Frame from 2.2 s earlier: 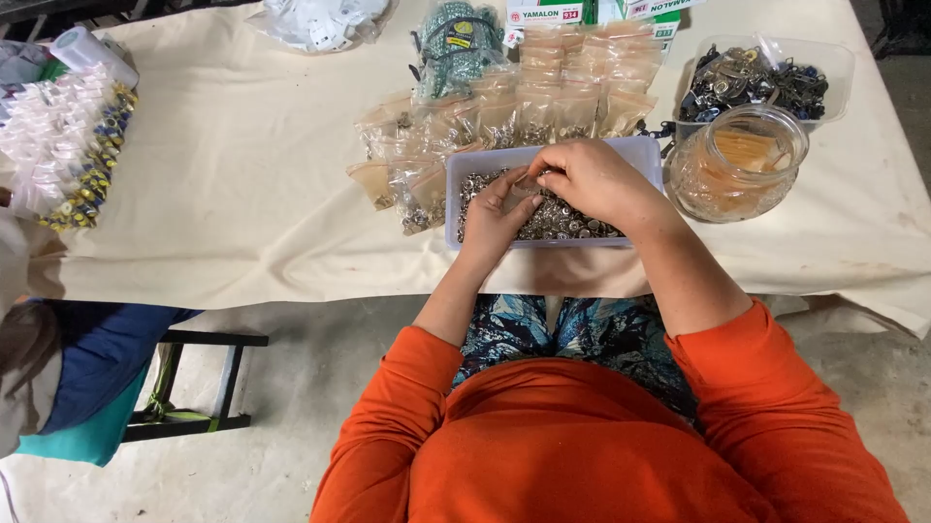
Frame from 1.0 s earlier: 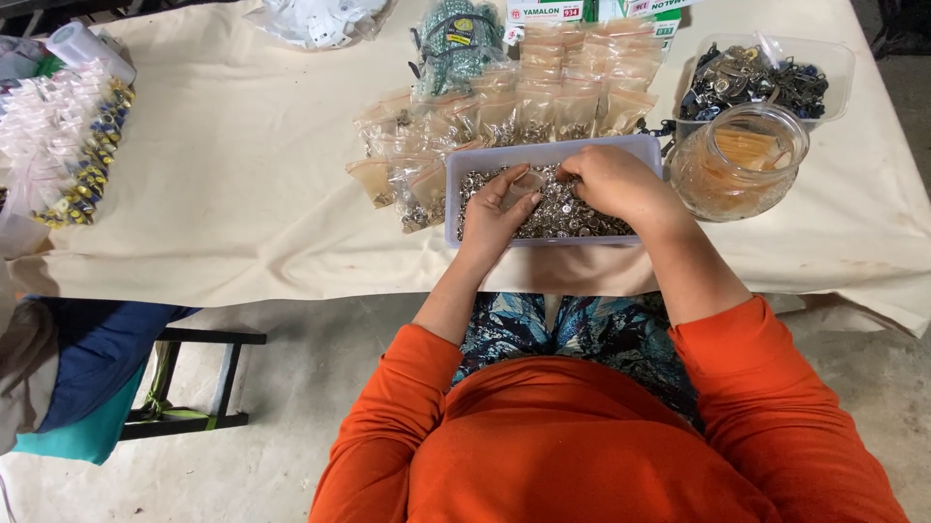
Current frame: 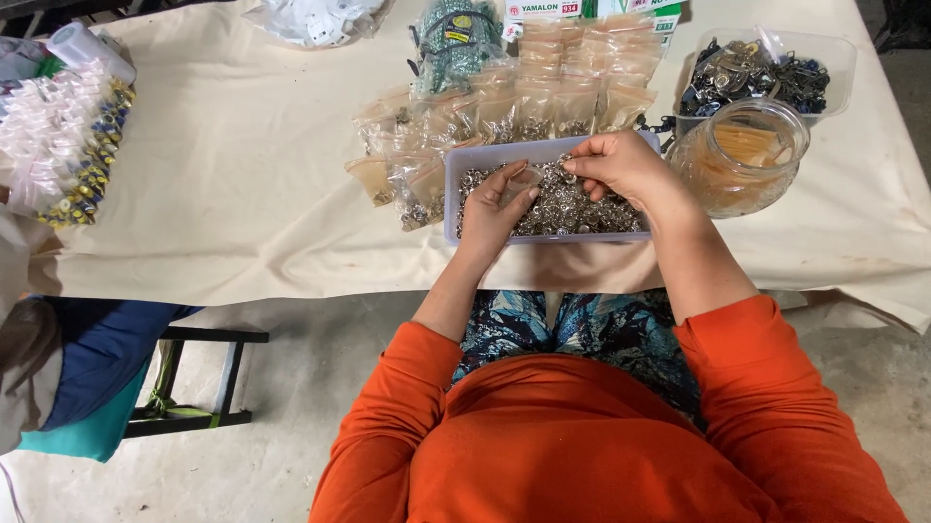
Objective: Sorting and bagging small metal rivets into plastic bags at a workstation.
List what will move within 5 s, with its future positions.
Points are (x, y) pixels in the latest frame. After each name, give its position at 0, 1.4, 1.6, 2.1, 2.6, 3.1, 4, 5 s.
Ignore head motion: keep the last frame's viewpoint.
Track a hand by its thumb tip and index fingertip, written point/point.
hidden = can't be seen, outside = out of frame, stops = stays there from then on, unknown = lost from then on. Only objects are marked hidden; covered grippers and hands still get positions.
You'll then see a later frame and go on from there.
right hand: (568, 168)/(568, 161) (566, 179)/(559, 165) (564, 163)/(560, 146) (536, 172)/(532, 153) (543, 167)/(528, 154) (553, 177)/(550, 172) (539, 160)/(530, 154) (565, 217)/(557, 201)

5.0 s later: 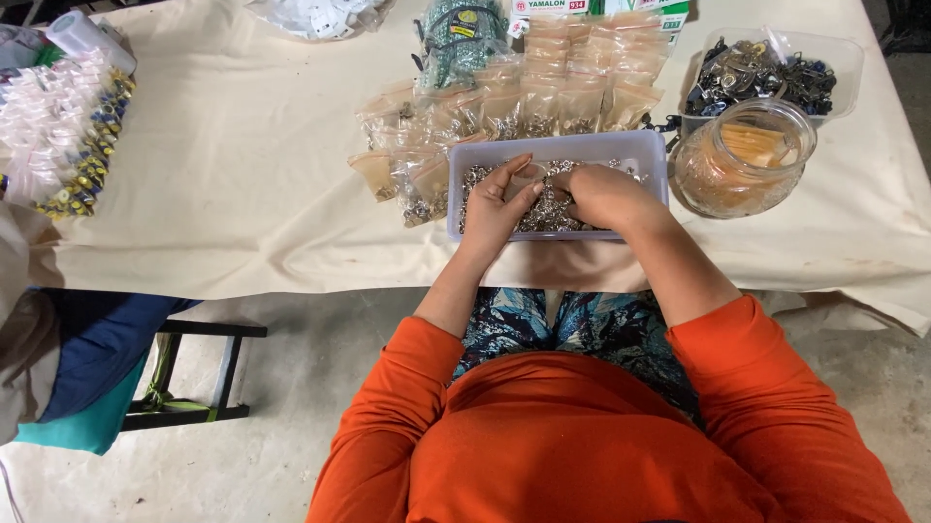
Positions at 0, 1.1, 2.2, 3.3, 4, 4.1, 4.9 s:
right hand: (568, 214)/(560, 198) (556, 162)/(545, 150) (542, 164)/(528, 163) (554, 232)/(541, 208) (587, 204)/(582, 199) (584, 195)/(581, 189) (536, 167)/(527, 160)

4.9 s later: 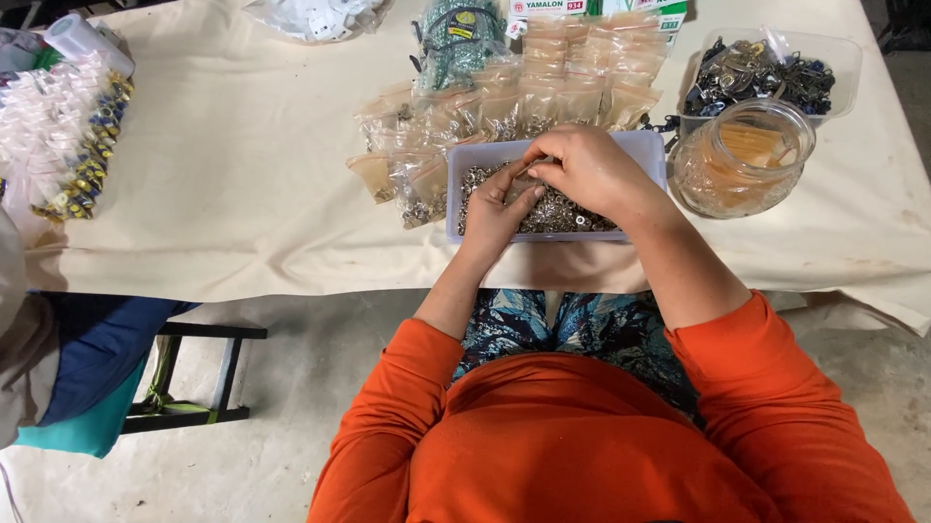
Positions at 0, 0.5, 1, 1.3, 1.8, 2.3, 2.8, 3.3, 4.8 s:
right hand: (536, 168)/(528, 162) (581, 212)/(572, 197) (579, 159)/(569, 147) (548, 158)/(535, 153) (536, 164)/(525, 160) (544, 167)/(532, 163) (580, 210)/(576, 201) (580, 161)/(574, 153) (549, 158)/(540, 158)

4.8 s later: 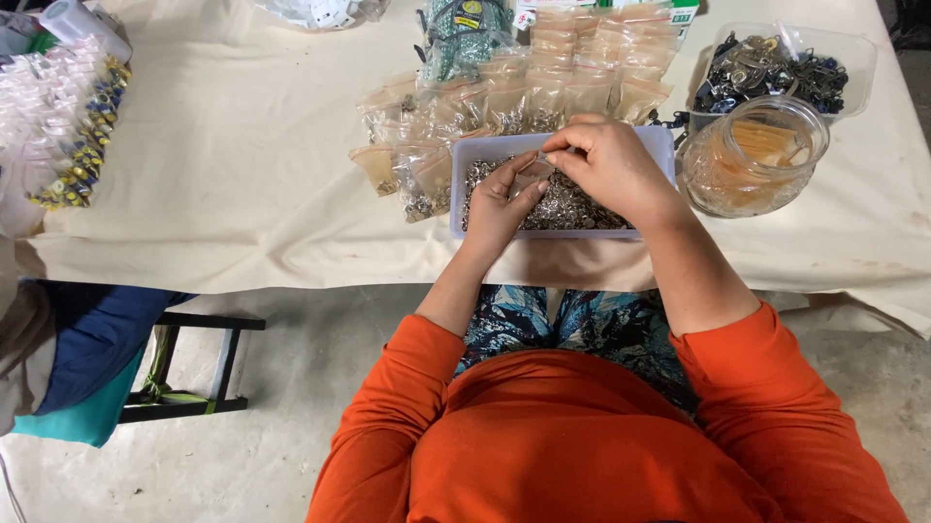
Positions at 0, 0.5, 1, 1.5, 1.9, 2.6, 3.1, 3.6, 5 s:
small clear zip bag with rivets: (531, 177) (532, 176) (532, 177) (533, 180) (544, 184) (406, 188) (372, 176) (376, 170) (383, 171)
left hand: (548, 187)/(537, 152) (547, 187)/(536, 153) (547, 185)/(536, 151) (547, 188)/(539, 149) (554, 212)/(554, 166) (415, 211)/(413, 199) (375, 203)/(379, 191) (379, 197)/(365, 172) (528, 206)/(523, 161)
right hand: (555, 151)/(546, 151) (585, 202)/(589, 200) (564, 159)/(554, 158) (567, 176)/(551, 176) (558, 162)/(552, 158) (605, 244)/(593, 220) (635, 279)/(621, 255) (635, 283)/(622, 264) (823, 118)/(808, 112)

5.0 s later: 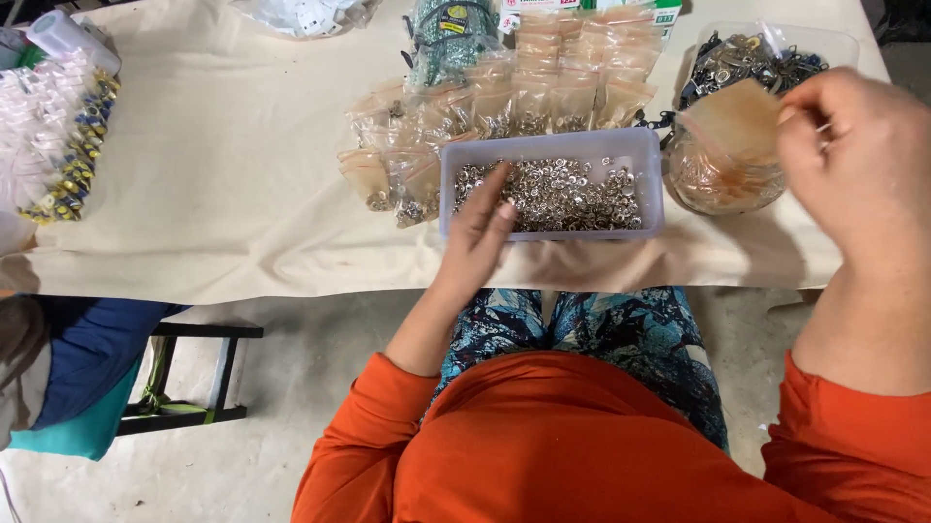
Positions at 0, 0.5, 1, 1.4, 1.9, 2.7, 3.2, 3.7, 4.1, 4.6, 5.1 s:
small amber-tinted zip bag: (732, 125) (543, 237) (551, 252) (560, 267) (554, 330) (553, 309) (528, 286) (500, 267) (472, 243) (475, 206) (513, 184)
left hand: (512, 208)/(507, 163) (535, 209)/(560, 204) (562, 237)/(570, 220) (561, 253)/(587, 245) (573, 314)/(598, 295) (561, 308)/(581, 284) (533, 288)/(555, 270) (501, 262)/(523, 230) (468, 234)/(489, 197) (477, 201)/(476, 165) (532, 192)/(518, 154)
right hand: (801, 115)/(786, 109) (550, 287)/(547, 276) (568, 239)/(560, 224) (570, 278)/(557, 269) (585, 311)/(584, 332) (588, 294)/(563, 285) (604, 208)/(588, 196) (575, 185)/(572, 184) (493, 227)/(498, 225) (581, 206)/(566, 183) (571, 175)/(563, 164)

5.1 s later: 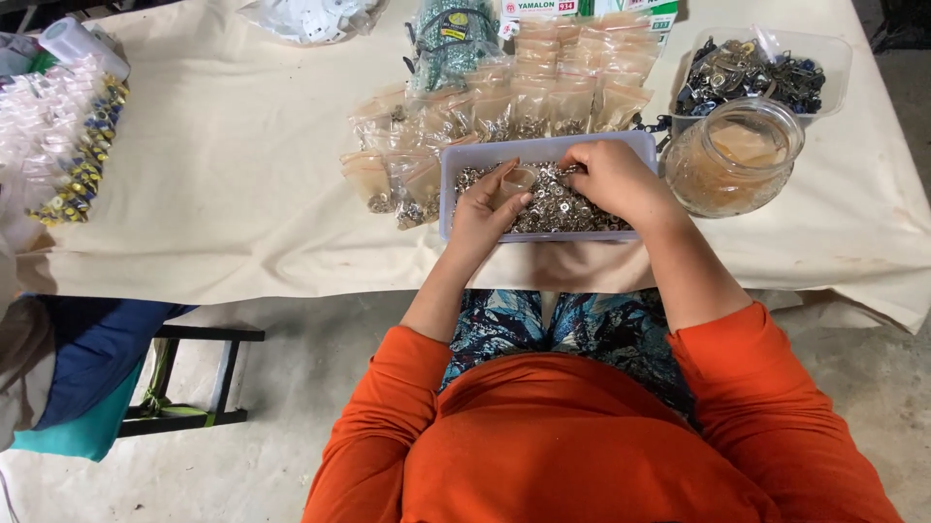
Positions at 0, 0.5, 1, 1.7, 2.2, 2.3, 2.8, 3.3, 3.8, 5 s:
pinch of small silver rivets: (569, 170) (536, 164) (535, 170) (546, 164) (542, 171) (540, 171) (532, 175) hidden hidden hidden
right hand: (571, 181)/(563, 170) (545, 174)/(535, 160) (544, 177)/(536, 161) (552, 169)/(541, 155) (543, 177)/(531, 163) (541, 176)/(527, 163) (544, 171)/(534, 167) (576, 221)/(562, 183) (572, 195)/(565, 182) (543, 177)/(534, 170)

